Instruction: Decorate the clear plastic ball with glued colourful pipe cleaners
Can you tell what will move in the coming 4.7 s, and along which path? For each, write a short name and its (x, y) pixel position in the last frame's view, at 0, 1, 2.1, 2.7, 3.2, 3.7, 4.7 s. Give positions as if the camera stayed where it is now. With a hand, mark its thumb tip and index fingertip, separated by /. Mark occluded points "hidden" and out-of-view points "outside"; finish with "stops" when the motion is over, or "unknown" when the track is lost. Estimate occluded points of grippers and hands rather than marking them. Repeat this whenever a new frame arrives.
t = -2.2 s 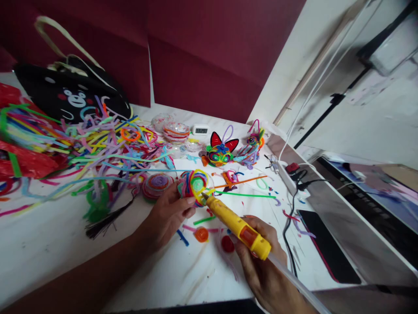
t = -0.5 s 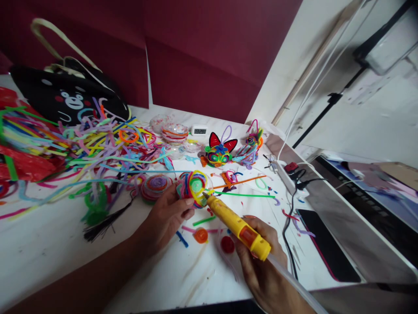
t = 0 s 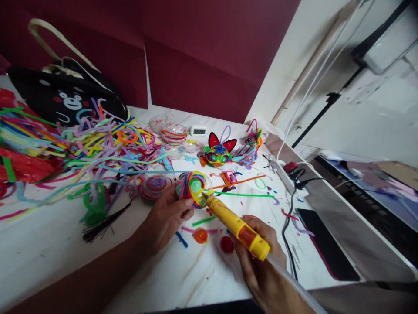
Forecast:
yellow hot glue gun: (237, 227) (234, 231) (235, 231) (240, 228) (235, 233) (241, 227) (254, 215)
right hand: (239, 239)/(241, 223) (237, 241)/(238, 228) (237, 244)/(237, 229) (240, 238)/(240, 227) (238, 246)/(239, 230) (243, 239)/(243, 225) (251, 228)/(257, 219)

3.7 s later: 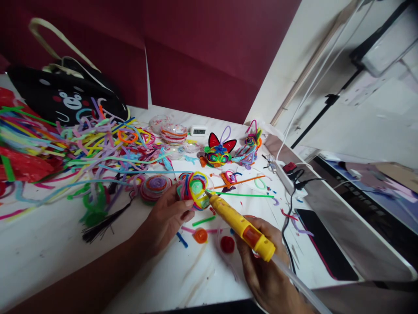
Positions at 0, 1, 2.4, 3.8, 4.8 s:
clear plastic ball decorated with colourful pipe cleaners: (195, 188) (193, 184) (186, 180) (187, 184) (187, 185)
yellow hot glue gun: (242, 227) (254, 215) (241, 223) stops
long green pipe cleaner: (248, 194) (248, 194) (214, 190) (218, 180) (218, 179)
left hand: (195, 201)/(189, 194) (192, 196)/(184, 189) (187, 191)/(179, 183) (192, 195)/(182, 190) (194, 195)/(185, 185)
right hand: (244, 238)/(244, 224) (252, 228)/(257, 219) (219, 190)/(218, 191) (211, 183)/(212, 185) (205, 183)/(205, 184)

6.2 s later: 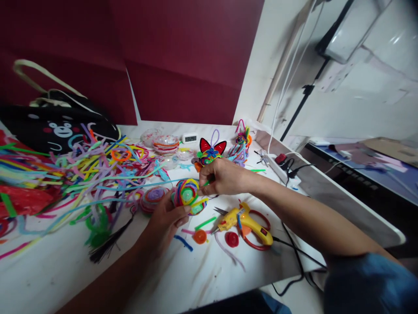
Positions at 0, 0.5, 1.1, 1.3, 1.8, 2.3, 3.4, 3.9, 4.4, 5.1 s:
clear plastic ball decorated with colourful pipe cleaners: (189, 196) (192, 199) (198, 205) (200, 209) (200, 209) (195, 204) (194, 199) (194, 199) (193, 199) (189, 199)
long green pipe cleaner: (212, 182) (207, 186) (199, 207) (200, 209) (201, 206) (199, 203) (226, 199) (222, 203) stops
left hand: (193, 206)/(185, 197) (195, 211)/(188, 201) (196, 216)/(193, 199) (199, 218)/(197, 200) (196, 214)/(195, 201) (201, 210)/(190, 195) (202, 209)/(197, 189) (201, 208)/(195, 187) (201, 208)/(194, 186) (197, 206)/(191, 183)
right hand: (201, 194)/(203, 190) (201, 205)/(200, 179) (205, 213)/(202, 186) (207, 215)/(202, 188) (207, 213)/(204, 187) (200, 215)/(204, 187) (198, 216)/(207, 184) (200, 216)/(207, 185) (204, 210)/(208, 187) (199, 212)/(203, 187)

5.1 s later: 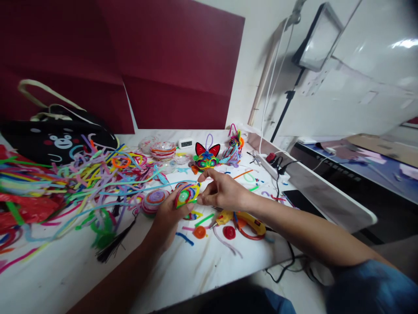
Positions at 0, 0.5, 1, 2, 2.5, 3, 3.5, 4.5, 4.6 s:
clear plastic ball decorated with colourful pipe cleaners: (187, 197) (186, 197) (194, 198) (202, 216) (200, 220) (198, 215) (190, 201) (183, 199) (184, 200)
yellow hot glue gun: (237, 217) (237, 217) (237, 217) (237, 217) (237, 217) (237, 217) (237, 212) (243, 195) (248, 197)
long green pipe cleaner: (216, 197) (201, 197) (202, 193) (203, 208) (197, 206) (200, 191) (195, 175) (186, 175) (186, 176)
left hand: (195, 202)/(189, 184) (195, 204)/(186, 183) (186, 194)/(194, 182) (195, 198)/(197, 202) (204, 212)/(203, 206) (200, 209)/(196, 204) (188, 194)/(186, 194) (181, 192)/(179, 192) (181, 192)/(179, 192)
right hand: (197, 207)/(200, 185) (194, 209)/(198, 187) (202, 198)/(205, 177) (209, 210)/(192, 193) (203, 212)/(188, 196) (207, 187)/(208, 176) (248, 224)/(248, 218) (241, 210)/(248, 206) (241, 212)/(247, 208)

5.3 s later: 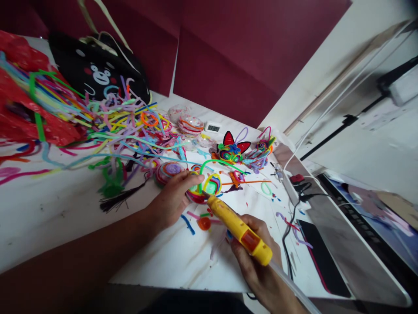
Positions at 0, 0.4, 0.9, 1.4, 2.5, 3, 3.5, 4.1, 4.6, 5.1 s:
clear plastic ball decorated with colourful pipe cleaners: (205, 185) (204, 185) (204, 185) (207, 184) (201, 194) (199, 195) (200, 195) (201, 196) (203, 193) hidden
yellow hot glue gun: (240, 229) (236, 227) (233, 227) (231, 229) (237, 226) (237, 229) (237, 227) (237, 229) (270, 222) (257, 223)
long green pipe cleaner: (215, 160) (213, 160) (214, 161) (219, 160) (209, 165) (207, 165) (207, 166) (207, 165) (212, 165) hidden
left hand: (208, 178)/(204, 178) (208, 177)/(200, 178) (208, 178)/(201, 177) (210, 177)/(203, 177) (209, 184)/(202, 184) (209, 185)/(203, 185) (209, 186)/(204, 186) (209, 185)/(203, 186) (210, 183)/(200, 187) unknown
right hand: (234, 237)/(236, 222) (232, 232)/(233, 222) (232, 233)/(230, 223) (233, 238)/(228, 224) (230, 239)/(234, 225) (232, 242)/(234, 228) (233, 238)/(235, 224) (231, 241)/(236, 225) (255, 235)/(260, 251) (257, 230)/(262, 227)

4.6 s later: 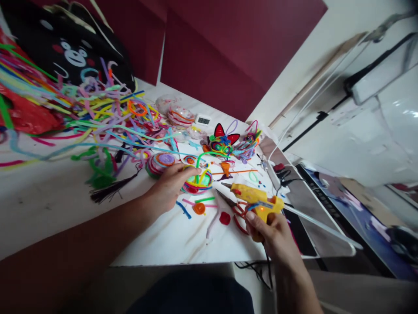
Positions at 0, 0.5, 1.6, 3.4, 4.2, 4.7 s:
clear plastic ball decorated with colourful pipe cleaners: (197, 180) hidden (199, 183) (202, 178) (384, 129) (378, 146)
yellow hot glue gun: (257, 201) (246, 204) (258, 208) stops
long green pipe cleaner: (206, 154) hidden (210, 154) (221, 150) hidden hidden
right hand: (245, 213)/(249, 226) (246, 210)/(250, 208) (201, 182)/(210, 172) (201, 182)/(214, 162) outside/(409, 75) outside/(383, 95)

